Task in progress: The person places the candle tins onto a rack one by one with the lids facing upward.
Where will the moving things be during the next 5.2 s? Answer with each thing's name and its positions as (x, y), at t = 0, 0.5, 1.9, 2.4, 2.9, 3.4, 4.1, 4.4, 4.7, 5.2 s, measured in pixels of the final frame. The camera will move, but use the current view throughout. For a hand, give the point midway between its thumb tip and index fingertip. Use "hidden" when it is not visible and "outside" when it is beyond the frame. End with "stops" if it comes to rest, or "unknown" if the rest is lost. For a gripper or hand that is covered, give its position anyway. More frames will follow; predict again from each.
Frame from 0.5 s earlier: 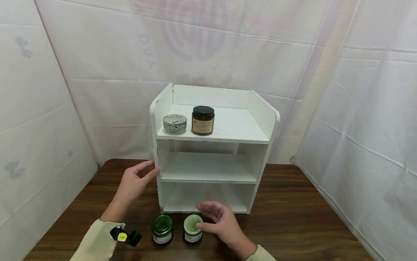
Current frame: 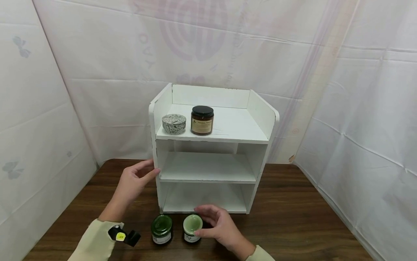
right hand: (190, 221) (188, 226) (184, 229) (185, 228) (185, 227) (187, 224) stops

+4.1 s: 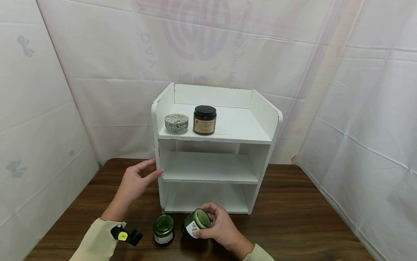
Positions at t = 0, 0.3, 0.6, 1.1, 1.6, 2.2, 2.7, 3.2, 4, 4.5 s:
green glass candle jar with black lid and white label: (196, 224) (196, 225) (195, 227) (195, 226) (196, 225) (197, 225) (198, 223) (199, 222) (201, 219) (203, 217)
right hand: (190, 223) (190, 224) (189, 222) (190, 223) (193, 223) (192, 222) (191, 219) (193, 220) stops

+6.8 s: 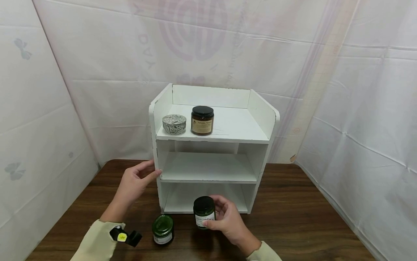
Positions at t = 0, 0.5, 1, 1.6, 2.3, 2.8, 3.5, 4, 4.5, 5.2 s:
green glass candle jar with black lid and white label: (205, 212) (205, 212) (206, 212) (210, 208) (212, 204) (215, 200) (220, 193) (221, 189) (224, 183) (228, 172)
right hand: (198, 212) (198, 213) (199, 212) (203, 208) (206, 203) (209, 199) (212, 193) (214, 188) (217, 183) (221, 172)

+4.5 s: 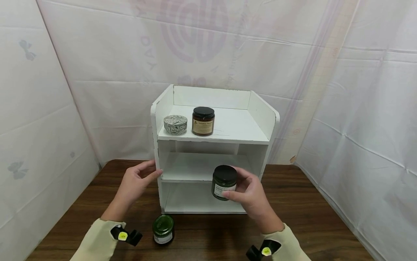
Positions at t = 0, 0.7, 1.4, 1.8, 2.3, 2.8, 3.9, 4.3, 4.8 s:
green glass candle jar with black lid and white label: (224, 183) (228, 172) (229, 163) (229, 158) (230, 151) (231, 143) (233, 128) (231, 122) (229, 120)
right hand: (217, 183) (221, 172) (222, 162) (222, 157) (222, 150) (225, 142) (227, 127) (225, 122) (223, 119)

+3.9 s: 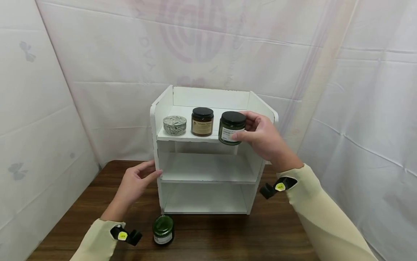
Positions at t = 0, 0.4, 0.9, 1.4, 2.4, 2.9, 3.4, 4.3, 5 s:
green glass candle jar with black lid and white label: (232, 128) (230, 123) stops
right hand: (226, 127) (224, 122) (222, 120) (222, 120) (222, 122) (223, 119) (229, 118) (223, 154) (192, 197)

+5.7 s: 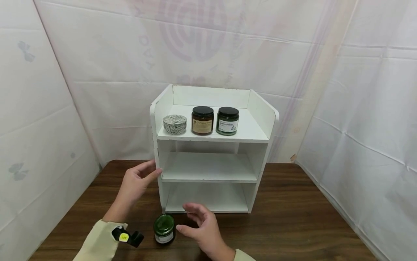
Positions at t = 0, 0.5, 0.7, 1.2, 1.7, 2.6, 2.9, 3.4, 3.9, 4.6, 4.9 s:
right hand: (176, 215) (163, 222) (159, 224) (154, 224) (154, 225) stops

